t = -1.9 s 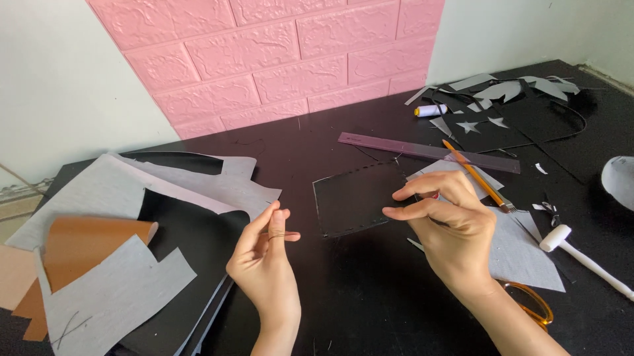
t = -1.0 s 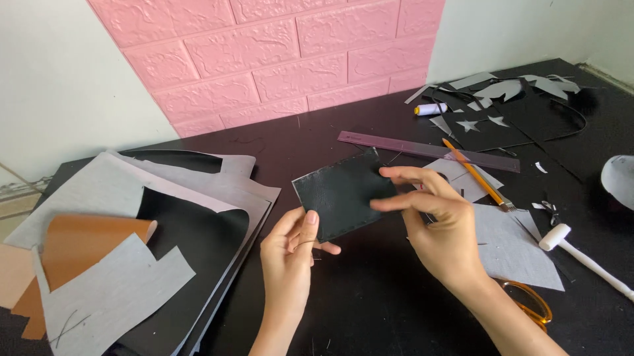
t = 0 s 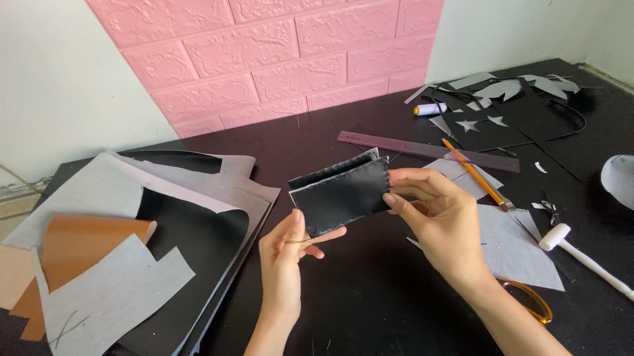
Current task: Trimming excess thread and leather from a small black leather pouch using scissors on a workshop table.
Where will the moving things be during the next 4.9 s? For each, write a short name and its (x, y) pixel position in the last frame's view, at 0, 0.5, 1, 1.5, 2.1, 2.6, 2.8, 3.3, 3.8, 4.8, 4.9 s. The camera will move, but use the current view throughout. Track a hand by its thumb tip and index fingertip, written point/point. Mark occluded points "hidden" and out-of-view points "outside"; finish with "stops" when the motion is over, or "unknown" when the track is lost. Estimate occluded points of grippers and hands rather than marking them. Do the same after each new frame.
small black leather pouch: (341, 194) (338, 224) (334, 225) (332, 218) (340, 194) (343, 197) (343, 198) (354, 208) (372, 223) stops
sewing needle with dark thread: (301, 243) (281, 249) (282, 248) (296, 241) (307, 273) (311, 274) (311, 274) (310, 274) (316, 250) (312, 246) (312, 247)
left hand: (300, 213)/(314, 246) (275, 219)/(322, 226) (281, 215)/(296, 248) (307, 215)/(319, 222) (319, 215)/(300, 244) (319, 215)/(299, 248) (313, 214)/(307, 248) (314, 216)/(306, 253) (331, 223)/(316, 260) stops
right hand: (386, 198)/(389, 180) (381, 198)/(364, 214) (367, 237)/(350, 200) (386, 225)/(355, 190) (383, 206)/(383, 174) (386, 199)/(382, 200) (387, 198)/(381, 203) (395, 188)/(385, 196) (407, 182)/(396, 184) stops

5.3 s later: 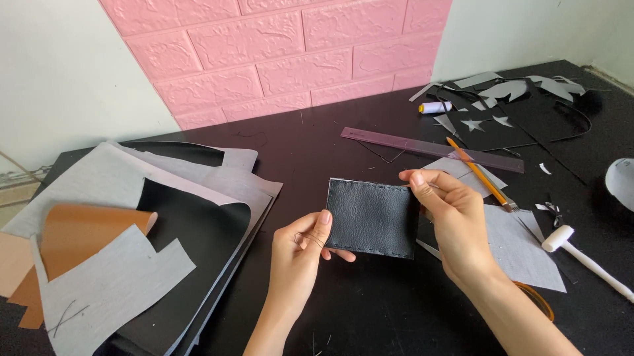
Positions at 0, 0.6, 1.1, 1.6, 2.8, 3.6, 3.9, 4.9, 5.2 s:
small black leather pouch: (371, 219) (370, 250) (369, 221) (391, 200) (413, 211) (351, 241) (362, 247) (370, 262) (374, 262)
sewing needle with dark thread: (314, 238) (312, 244) (327, 257) (280, 204) (354, 205) hidden hidden (283, 218) (200, 213)
left hand: (327, 213)/(322, 250) (329, 214)/(340, 236) (356, 234)/(359, 233) (274, 204)/(322, 210) (310, 216)/(278, 186) (328, 217)/(322, 255) (346, 221)/(353, 225) (297, 210)/(313, 207) (214, 202)/(239, 194)
right hand: (413, 176)/(402, 179) (361, 231)/(371, 256) (375, 208)/(379, 227) (403, 184)/(403, 205) (428, 178)/(456, 217) (366, 248)/(391, 277) (375, 240)/(404, 271) (393, 249)/(421, 285) (398, 248)/(394, 280)

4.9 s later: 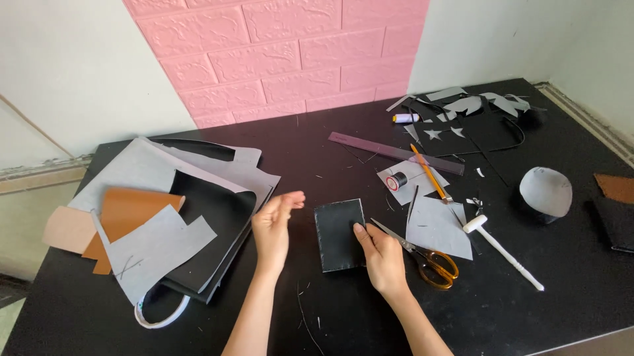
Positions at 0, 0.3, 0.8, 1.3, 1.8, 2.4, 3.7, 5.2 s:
small black leather pouch: (341, 235) (344, 236) (355, 227) (350, 248) (355, 269) (362, 264) (347, 238) (338, 244)
sewing needle with dark thread: (280, 203) (224, 198) (294, 195) (321, 209) (337, 222) (356, 230) (356, 225) (348, 224)
left hand: (290, 198)/(302, 196) (234, 191)/(250, 185) (301, 202)/(314, 192) (327, 217)/(332, 227) (337, 229)/(345, 234) (355, 236)/(370, 254) (354, 230)/(367, 251) (348, 228)/(361, 248)
right hand: (357, 227)/(374, 251) (361, 226)/(357, 249) (377, 222)/(364, 232) (357, 237)/(352, 236) (354, 238)/(352, 231) (364, 229)/(362, 226) (361, 231)/(363, 222) (357, 233)/(357, 225)

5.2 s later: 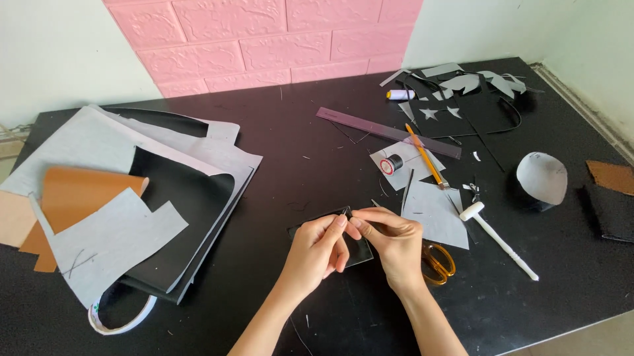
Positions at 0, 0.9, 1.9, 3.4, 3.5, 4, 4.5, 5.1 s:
small black leather pouch: (333, 235) (335, 236) (334, 234) (355, 198) (356, 195) (364, 188) (364, 189) (363, 199)
sewing needle with dark thread: (344, 213) (347, 212) (350, 215) (345, 221) (345, 221) (355, 226) (360, 229) (364, 232)
left hand: (345, 217)/(358, 240) (346, 219)/(357, 239) (346, 220)/(356, 245) (331, 218)/(349, 217) (330, 219)/(349, 216) (341, 222)/(351, 233) (345, 225)/(358, 238) (350, 237)/(367, 220)
right hand: (354, 222)/(354, 213) (355, 220)/(353, 210) (358, 221)/(356, 214) (352, 233)/(358, 212) (353, 231)/(358, 214) (360, 229)/(363, 216) (370, 227)/(370, 217) (373, 228)/(370, 227)

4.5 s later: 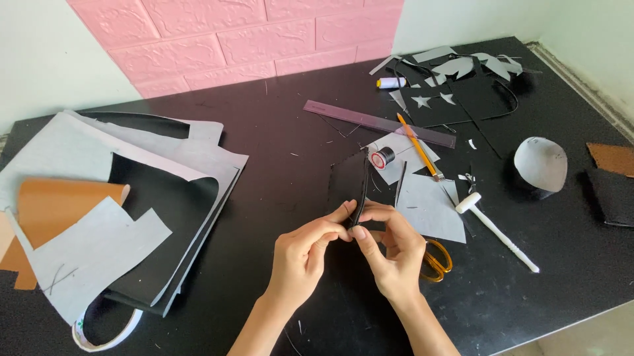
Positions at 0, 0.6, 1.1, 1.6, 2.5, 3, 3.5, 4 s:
small black leather pouch: (351, 188) (351, 198) (357, 201) (354, 191) (331, 233) (310, 211) (304, 206) (305, 213)
sewing needle with dark thread: (348, 231) (353, 233) (352, 222) (352, 222) (316, 204) (306, 194) (318, 194) (235, 175)
left hand: (332, 228)/(346, 241) (339, 239)/(356, 221) (328, 220)/(347, 228) (339, 229)/(353, 237) (313, 214)/(328, 220) (305, 200)/(322, 203) (311, 201)/(321, 201) (235, 179)/(251, 171)
right hand: (358, 228)/(359, 217) (363, 228)/(360, 227) (360, 221)/(357, 220) (357, 223)/(363, 215) (349, 217)/(347, 222) (334, 202)/(338, 198) (331, 195)/(332, 190) (333, 198)/(332, 192)

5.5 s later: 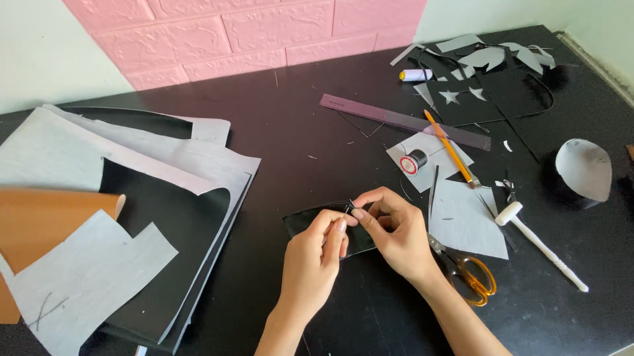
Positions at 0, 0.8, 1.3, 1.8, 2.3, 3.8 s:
small black leather pouch: (333, 229) (335, 229) (334, 208) (334, 211) (327, 219) (358, 209)
sewing needle with dark thread: (346, 211) (346, 211) (351, 222) (338, 218) (333, 219) (333, 226)
left hand: (341, 223)/(354, 225) (340, 221)/(352, 224) (343, 227)/(357, 231) (325, 222)/(336, 224) (321, 223)/(335, 227) (324, 223)/(337, 220)
right hand: (355, 211)/(354, 207) (359, 213)/(355, 208) (376, 213)/(369, 217) (358, 221)/(355, 225) (350, 222)/(347, 226) (352, 229)/(346, 228)

